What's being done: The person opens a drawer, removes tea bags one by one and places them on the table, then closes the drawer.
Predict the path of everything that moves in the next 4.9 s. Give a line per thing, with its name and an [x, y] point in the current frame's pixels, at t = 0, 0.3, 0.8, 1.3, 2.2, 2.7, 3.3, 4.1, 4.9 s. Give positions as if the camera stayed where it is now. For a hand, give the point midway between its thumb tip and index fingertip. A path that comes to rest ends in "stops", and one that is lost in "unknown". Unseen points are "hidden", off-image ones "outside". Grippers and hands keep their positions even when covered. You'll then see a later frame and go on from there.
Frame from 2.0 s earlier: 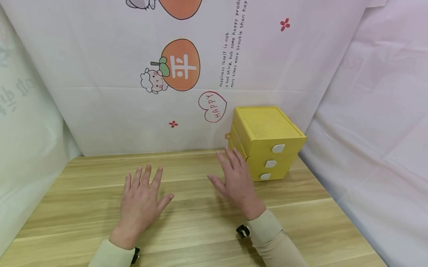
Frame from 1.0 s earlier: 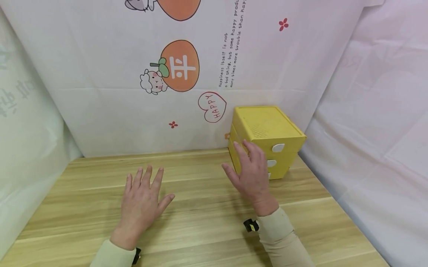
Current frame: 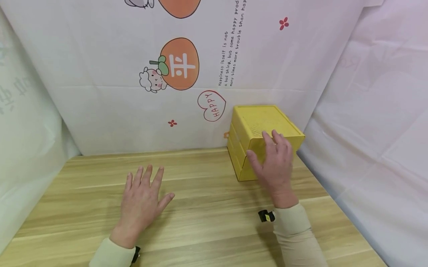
yellow three-drawer cabinet: [263, 141] [263, 141] [263, 141] [263, 141] [263, 141] [263, 142] [261, 143] [255, 143] [247, 144]
yellow drawer with white handle: [275, 146] [275, 146] [275, 146] [275, 146] [275, 146] [275, 147] [272, 148] [265, 149] [255, 150]
right hand: [260, 142] [269, 138] [282, 131] [291, 127] [305, 123] [302, 127] [298, 129] [290, 129] [282, 129]

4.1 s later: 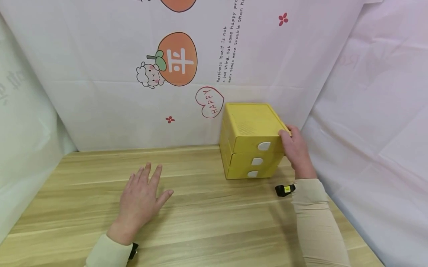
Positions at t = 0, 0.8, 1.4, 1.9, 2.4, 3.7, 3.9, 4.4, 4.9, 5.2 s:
yellow three-drawer cabinet: [253, 140] [245, 141] [240, 141] [236, 142] [232, 143] [221, 145] [219, 145] [214, 146] [211, 147] [209, 147]
yellow drawer with white handle: [262, 146] [253, 146] [247, 147] [243, 148] [238, 149] [225, 151] [223, 152] [218, 153] [214, 153] [211, 154]
left hand: [170, 178] [167, 175] [170, 166] [176, 161] [183, 152] [192, 128] [192, 127] [192, 129] [189, 130] [188, 129]
right hand: [288, 127] [280, 126] [274, 127] [269, 128] [264, 128] [252, 130] [250, 130] [245, 130] [242, 131] [240, 131]

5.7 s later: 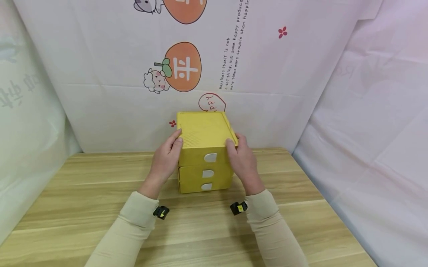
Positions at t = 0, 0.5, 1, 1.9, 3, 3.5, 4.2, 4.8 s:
yellow three-drawer cabinet: [205, 151] [201, 150] [196, 149] [191, 149] stops
yellow drawer with white handle: [208, 157] [203, 157] [198, 156] [193, 155] stops
left hand: [186, 133] [181, 132] [174, 131] [170, 130] stops
right hand: [236, 136] [232, 136] [226, 135] [221, 134] [220, 133] [220, 130] [195, 145] [189, 154]

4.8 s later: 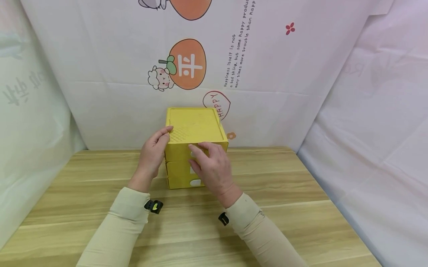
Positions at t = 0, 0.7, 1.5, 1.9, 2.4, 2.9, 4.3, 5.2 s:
yellow drawer with white handle: [196, 152] [196, 152] [197, 156] [197, 158] [197, 160] [197, 161] [198, 166] [199, 168]
right hand: [194, 153] [196, 153] [197, 158] [196, 163] [197, 167] [198, 170] [198, 181] [198, 187]

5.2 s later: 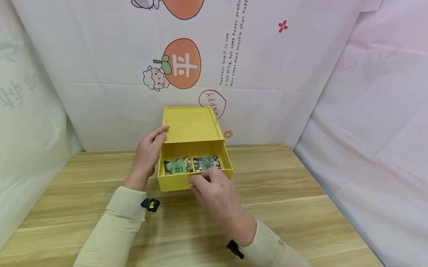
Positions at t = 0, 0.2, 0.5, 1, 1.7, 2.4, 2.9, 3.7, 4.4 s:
right hand: [195, 185] [196, 187] [195, 190] [197, 193] [197, 196] [197, 198] [201, 191] [212, 155] [209, 150]

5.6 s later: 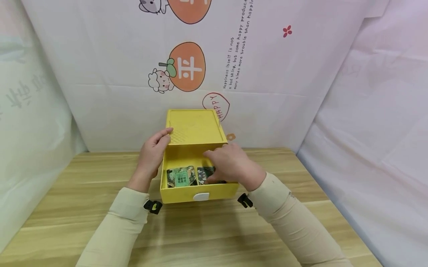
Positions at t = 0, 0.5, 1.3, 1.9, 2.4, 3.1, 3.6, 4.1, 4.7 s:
dark floral tea bag with teal label: [210, 176] [210, 176] [210, 175] [211, 174] [211, 174] [212, 172] [212, 169] [214, 159] [221, 145]
right hand: [209, 172] [210, 175] [209, 175] [214, 179] [214, 179] [212, 172] [211, 163] [213, 150] [223, 138]

